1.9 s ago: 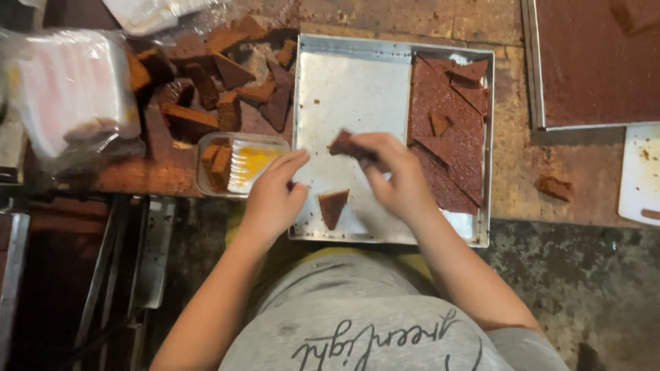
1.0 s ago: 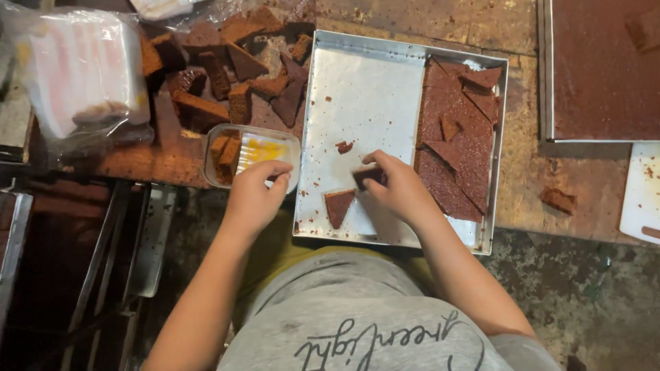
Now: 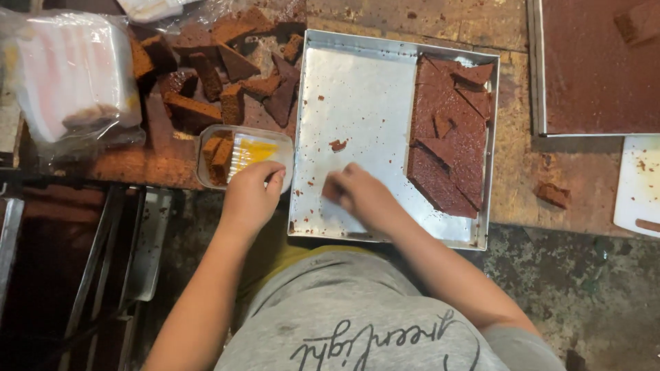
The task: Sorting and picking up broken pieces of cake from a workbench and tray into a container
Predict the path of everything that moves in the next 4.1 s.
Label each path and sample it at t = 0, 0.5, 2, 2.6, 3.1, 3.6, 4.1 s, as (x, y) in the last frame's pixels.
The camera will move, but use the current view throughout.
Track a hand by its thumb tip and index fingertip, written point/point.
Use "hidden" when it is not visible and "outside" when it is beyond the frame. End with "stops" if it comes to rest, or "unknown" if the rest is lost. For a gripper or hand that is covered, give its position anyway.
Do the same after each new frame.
triangular brown cake slice: (333, 188) (321, 155) hidden hidden hidden hidden hidden
triangular brown cake slice: hidden hidden hidden hidden (403, 180) (339, 191) hidden
clear plastic wrapper: (273, 173) (339, 148) hidden hidden hidden hidden hidden
left hand: (284, 174)/(284, 173) (345, 207)/(368, 182) (331, 214)/(344, 201) (311, 203)/(321, 196) (287, 176)/(287, 171) (330, 195)/(347, 162) (283, 185)/(290, 176)
right hand: (343, 202)/(325, 188) (347, 186)/(337, 179) (427, 207)/(479, 161) (420, 154)/(432, 136) (406, 196)/(405, 180) (346, 198)/(340, 180) (370, 135)/(369, 118)

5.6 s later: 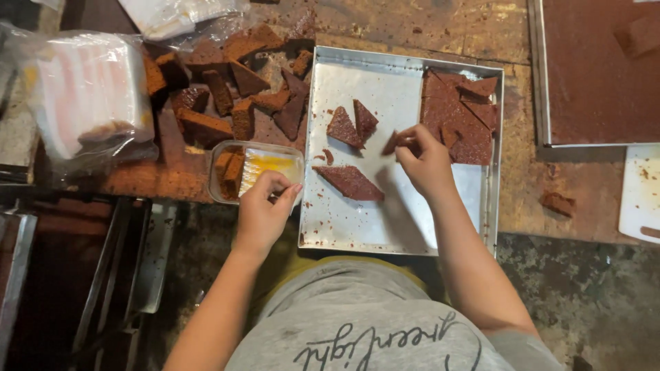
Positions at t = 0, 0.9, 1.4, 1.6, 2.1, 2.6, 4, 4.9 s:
triangular brown cake slice: (342, 128) (342, 128) (342, 128) (342, 128) (342, 128) (342, 128) (342, 128) (319, 171)
triangular brown cake slice: (392, 143) (364, 177) (349, 184) (324, 192) hidden hidden hidden hidden
triangular brown cake slice: (362, 188) (362, 188) (362, 188) (362, 188) (362, 188) (333, 185) hidden hidden
triangular brown cake slice: (336, 175) (336, 175) (336, 175) (336, 175) (336, 175) hidden (320, 166) hidden
left hand: (300, 188)/(296, 181) (296, 189)/(286, 181) (302, 183)/(311, 174) (311, 196)/(330, 165) (298, 196)/(299, 185) (304, 196)/(317, 174) (339, 211)/(362, 184) (297, 172)/(311, 145)
right hand: (393, 155)/(391, 142) (377, 195)/(381, 183) (366, 200)/(365, 189) (341, 206)/(331, 198) (380, 145)/(372, 120) (345, 197)/(337, 177) (338, 192)/(336, 190) (344, 194)/(308, 161)

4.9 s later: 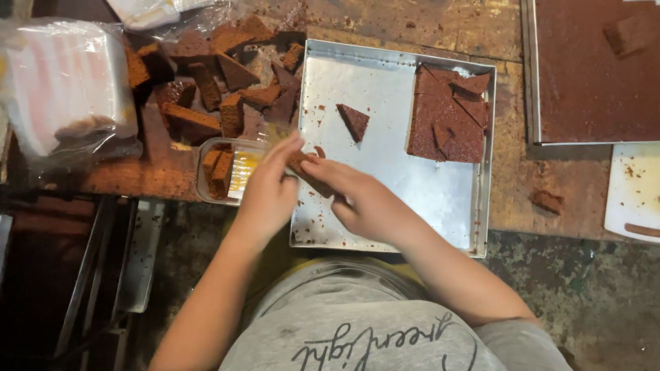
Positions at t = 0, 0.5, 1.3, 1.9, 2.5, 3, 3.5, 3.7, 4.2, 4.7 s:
triangular brown cake slice: (354, 122) (354, 122) (357, 167) (357, 192) (366, 178) (358, 177) (355, 159) hidden hidden hidden
triangular brown cake slice: (471, 83) (471, 83) (471, 83) (471, 83) (471, 83) (471, 83) (471, 83) (456, 98) (424, 128) (398, 152)
triangular brown cake slice: hidden hidden hidden hidden hidden hidden hidden hidden (381, 165) (373, 175)
clear plastic wrapper: hidden hidden (263, 162) (295, 165) (296, 163) (295, 163) (368, 179) (433, 31) hidden hidden
left hand: (289, 172)/(303, 145) (293, 193)/(287, 174) (276, 178)/(277, 166) (324, 186)/(326, 183) (330, 178)/(321, 182) (323, 172)/(329, 164) (352, 225)/(380, 205) (340, 222)/(355, 208) (340, 225)/(345, 216) (280, 185)/(263, 178)
right hand: (337, 196)/(301, 162) (366, 113)/(372, 70) (365, 178)/(371, 158) (370, 205)/(371, 190) (380, 192)/(384, 174) (375, 191)/(380, 175) (370, 172)/(371, 150) (446, 104)/(447, 72) (393, 141)/(405, 123) (403, 168)/(413, 154)

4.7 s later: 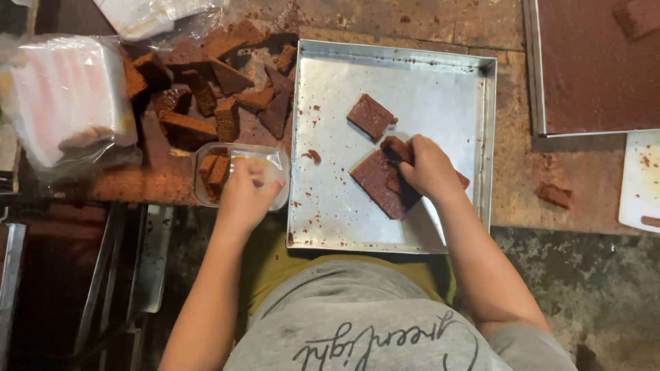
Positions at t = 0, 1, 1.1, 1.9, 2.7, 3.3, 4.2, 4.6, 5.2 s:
triangular brown cake slice: (397, 149) (302, 185) (302, 178) hidden hidden hidden hidden hidden hidden
triangular brown cake slice: (370, 116) (370, 116) (370, 116) (359, 131) (357, 136) (318, 145) stops
triangular brown cake slice: (372, 173) (372, 173) (372, 173) (372, 173) (372, 173) (345, 175) hidden hidden hidden
triangular brown cake slice: (396, 200) (396, 200) (396, 200) (396, 200) hidden hidden (340, 172) hidden hidden
left hand: (278, 187)/(262, 180) (301, 195)/(309, 161) (326, 208)/(341, 178) (282, 196)/(280, 193) (293, 198)/(287, 194) (294, 196)/(302, 178) (277, 192)/(282, 183) (324, 210)/(340, 190) (298, 187)/(292, 193)
right hand: (402, 165)/(412, 151) (338, 207)/(311, 189) (337, 209)/(317, 192) (368, 140)/(374, 116) (356, 188)/(365, 150) (356, 186)/(354, 168) (346, 185)/(347, 164) (350, 200)/(332, 176) (379, 219)/(379, 180)

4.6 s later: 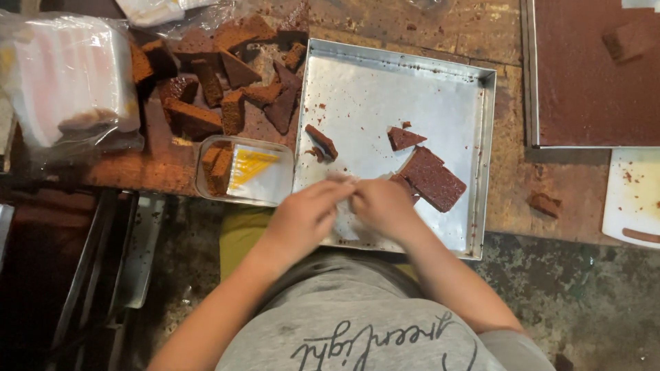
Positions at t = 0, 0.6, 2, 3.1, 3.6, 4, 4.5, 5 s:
triangular brown cake slice: hidden (420, 167) (420, 167) (435, 157) (375, 186) (316, 190) hidden hidden
clear plastic wrapper: hidden hidden hidden hidden hidden (307, 170) (368, 222) hidden
left hand: (330, 204)/(347, 185) (303, 181)/(297, 188) (284, 192)/(286, 188) (296, 187)/(282, 176) (289, 195)/(287, 186) (306, 199)/(318, 166) (342, 223)/(360, 209) (296, 187)/(300, 182)
right hand: (356, 195)/(339, 172) (380, 218)/(381, 180) (368, 196)/(379, 182) (425, 164)/(439, 159) (385, 189)/(394, 173) (336, 211)/(318, 184) (385, 215)/(370, 209) (444, 192)/(438, 176)

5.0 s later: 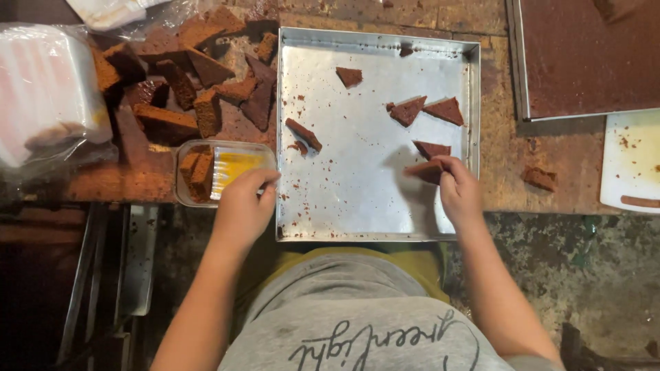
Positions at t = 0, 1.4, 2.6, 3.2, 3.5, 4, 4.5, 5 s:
triangular brown cake slice: (303, 135) (303, 135) (303, 135) (303, 135) (301, 144) (335, 163) hidden hidden
triangular brown cake slice: (444, 110) (444, 110) (311, 180) hidden hidden hidden hidden hidden
triangular brown cake slice: (432, 149) (325, 184) hidden hidden hidden hidden hidden hidden
brown cake wedge: (235, 91) (235, 91) (235, 91) (244, 84) (304, 127) (332, 156) (330, 142) (319, 164)
left hand: (278, 183)/(281, 178) (310, 193)/(322, 164) (300, 183)/(310, 149) (232, 97)/(234, 86) (278, 150)/(286, 130) (273, 186)/(268, 176) (268, 189)/(272, 180) (298, 191)/(308, 150)
right hand: (432, 174)/(425, 158) (352, 195)/(340, 182) (327, 186)/(313, 170) (326, 149)/(330, 116) (319, 135)/(313, 113) (350, 171)/(341, 151) (342, 148)/(349, 129) (316, 178)/(312, 144)

